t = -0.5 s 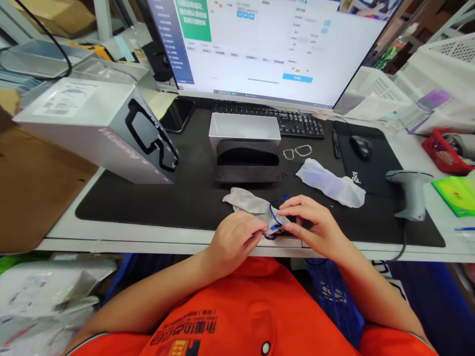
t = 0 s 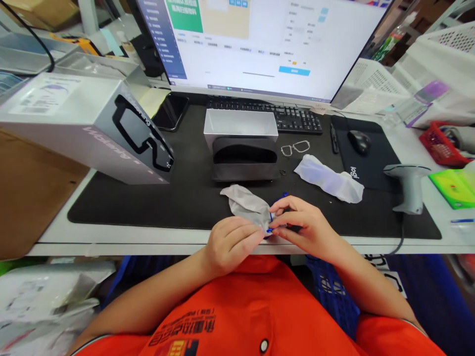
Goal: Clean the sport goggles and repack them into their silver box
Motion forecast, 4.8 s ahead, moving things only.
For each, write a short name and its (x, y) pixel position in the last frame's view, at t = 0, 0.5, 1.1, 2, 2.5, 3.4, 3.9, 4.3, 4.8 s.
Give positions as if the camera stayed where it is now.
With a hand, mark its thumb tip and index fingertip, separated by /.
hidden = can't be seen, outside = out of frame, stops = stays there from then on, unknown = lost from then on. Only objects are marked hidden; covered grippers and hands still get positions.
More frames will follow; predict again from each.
grey drawstring pouch with blue cords: (249, 207) (246, 203) (246, 203) (263, 215) (261, 212) (266, 212) (268, 211) stops
left hand: (256, 238)/(264, 237) (280, 241)/(274, 235) (276, 213)/(272, 214) (278, 189)/(287, 182) (278, 185)/(281, 185) (287, 188)/(283, 191) (288, 186)/(282, 197) (287, 185)/(282, 194) (284, 184)/(281, 192)
right hand: (275, 230)/(272, 230) (280, 230)/(280, 233) (292, 199)/(290, 202) (289, 186)/(285, 189) (284, 184)/(282, 188) (290, 186)/(284, 188) (287, 191)/(287, 189) stops

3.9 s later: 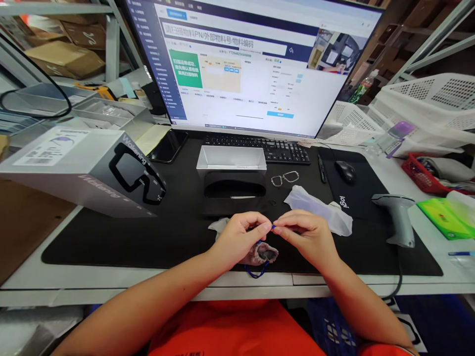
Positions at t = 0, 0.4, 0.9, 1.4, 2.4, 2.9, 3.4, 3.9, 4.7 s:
grey drawstring pouch with blue cords: (254, 251) (255, 248) (255, 247) (255, 248) (251, 244) (242, 259) (233, 264) (230, 262) (237, 228)
left hand: (274, 225)/(269, 234) (273, 223)/(269, 232) (270, 222)/(269, 229) (272, 224)/(271, 235) (268, 222)/(274, 225) (270, 255)/(272, 257) (257, 267)/(269, 260) (269, 259)/(265, 258) (267, 237)/(272, 227)
right hand: (274, 229)/(273, 228) (274, 230)/(276, 228) (275, 231)/(275, 228) (279, 227)/(278, 227) (282, 240)/(266, 244) (268, 263)/(259, 266) (265, 267)/(254, 273) (272, 250)/(266, 260) (271, 227)/(275, 226)

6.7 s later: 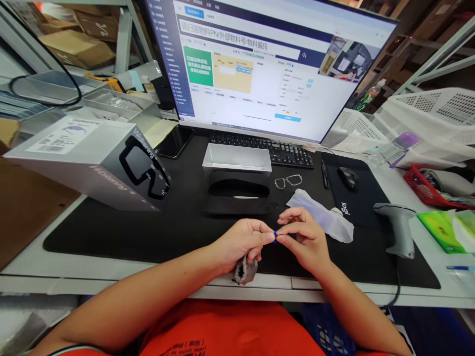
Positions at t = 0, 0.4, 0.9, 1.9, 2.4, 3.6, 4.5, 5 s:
grey drawstring pouch with blue cords: (245, 266) (248, 265) (248, 264) (252, 264) (254, 258) (242, 254) (277, 257) (262, 272)
left hand: (279, 234)/(272, 240) (277, 229)/(273, 234) (276, 227)/(271, 238) (274, 234)/(268, 244) (272, 229)/(263, 240) (255, 203)/(254, 211) (263, 266)/(267, 250) (262, 247)/(239, 250)
right hand: (276, 236)/(277, 234) (285, 229)/(285, 227) (290, 221)/(289, 223) (282, 237)/(279, 237) (302, 227)/(294, 220) (277, 252)/(275, 223) (288, 256)/(285, 257) (262, 262)/(271, 253)

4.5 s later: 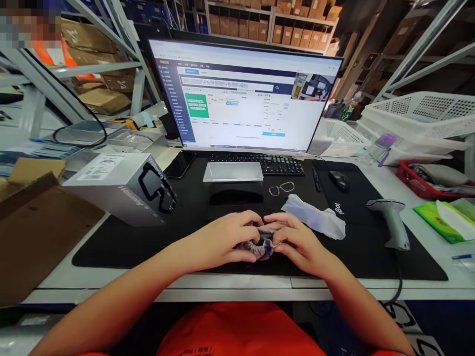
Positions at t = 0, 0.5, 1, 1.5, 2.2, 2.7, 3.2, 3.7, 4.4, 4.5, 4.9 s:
grey drawstring pouch with blue cords: (261, 242) (250, 255) (250, 247) (254, 209) (246, 208) (245, 206) (244, 206) (245, 200) stops
sport goggles in translucent sleeve: (314, 217) (314, 217) (314, 217) (314, 217) (314, 217) (307, 213) (318, 211) (290, 222) (287, 228) (286, 229) (281, 223)
small grey cleaning cloth: hidden hidden hidden hidden hidden hidden hidden (328, 214) (321, 218) (327, 214) (270, 222)
left hand: (257, 258)/(260, 246) (251, 238)/(235, 246) (221, 243)/(243, 233) (231, 211)/(248, 203) (233, 232)/(243, 223) (239, 235)/(249, 229) (242, 236)/(257, 227) (248, 243)/(251, 223) (264, 227)/(267, 216) (263, 225)/(267, 216) (267, 225)/(263, 217)
right hand: (276, 247)/(274, 249) (257, 257)/(265, 250) (280, 250)/(272, 255) (271, 207)/(276, 213) (275, 238)/(270, 232) (312, 230)/(317, 210) (323, 225)/(335, 219) (304, 238)/(305, 224) (332, 220)/(325, 218) (337, 219)/(329, 214) (291, 234)/(279, 219)

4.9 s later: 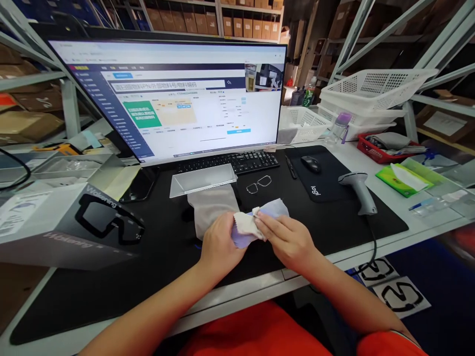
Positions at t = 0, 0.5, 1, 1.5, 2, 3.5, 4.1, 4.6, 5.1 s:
grey drawstring pouch with blue cords: (213, 208) (213, 208) (213, 208) (205, 222) (198, 219) (194, 216) (187, 230) (200, 222) (174, 200)
sport goggles in translucent sleeve: (260, 222) (266, 226) (265, 264) (285, 236) (259, 251) hidden (231, 235) hidden hidden
small grey cleaning cloth: (249, 224) (308, 203) (288, 216) stops
left hand: (246, 228)/(240, 222) (249, 233)/(244, 223) (253, 288)/(245, 260) (210, 253)/(222, 242) (215, 240)/(228, 221) (221, 255)/(211, 240) (192, 251)/(191, 271) (184, 310)/(164, 337) (81, 217)/(117, 236)
right hand: (271, 232)/(254, 221) (307, 217)/(306, 193) (285, 263)/(276, 253) (292, 250)/(297, 243) (279, 264)/(276, 248) (226, 214)/(234, 214) (239, 240)/(225, 226) (268, 185)/(262, 184) (245, 144)/(240, 143)

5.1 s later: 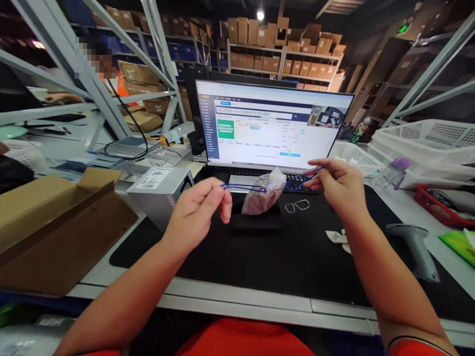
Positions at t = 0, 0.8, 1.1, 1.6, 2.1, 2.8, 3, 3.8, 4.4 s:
grey drawstring pouch with blue cords: (263, 195) (241, 240) (220, 262) (253, 247) (281, 221) (294, 250) (312, 268) (326, 239) (245, 243)
black goggles case: (255, 220) (255, 220) (255, 220) (255, 220) (255, 220) (255, 220) (255, 220) (258, 215) (234, 247)
left hand: (225, 189)/(229, 208) (186, 179)/(205, 190) (223, 192)/(237, 202) (203, 207)/(216, 218) (207, 210)/(215, 222) (305, 288)/(305, 309) (313, 303)/(305, 313) (247, 233)/(252, 221) (247, 271)/(257, 267)
right hand: (314, 167)/(307, 165) (293, 185)/(288, 183) (246, 243)/(239, 220) (276, 215)/(285, 216) (342, 161)/(346, 169) (321, 202)/(317, 202) (304, 238)/(298, 231) (321, 234)/(315, 214) (251, 239)/(245, 235)

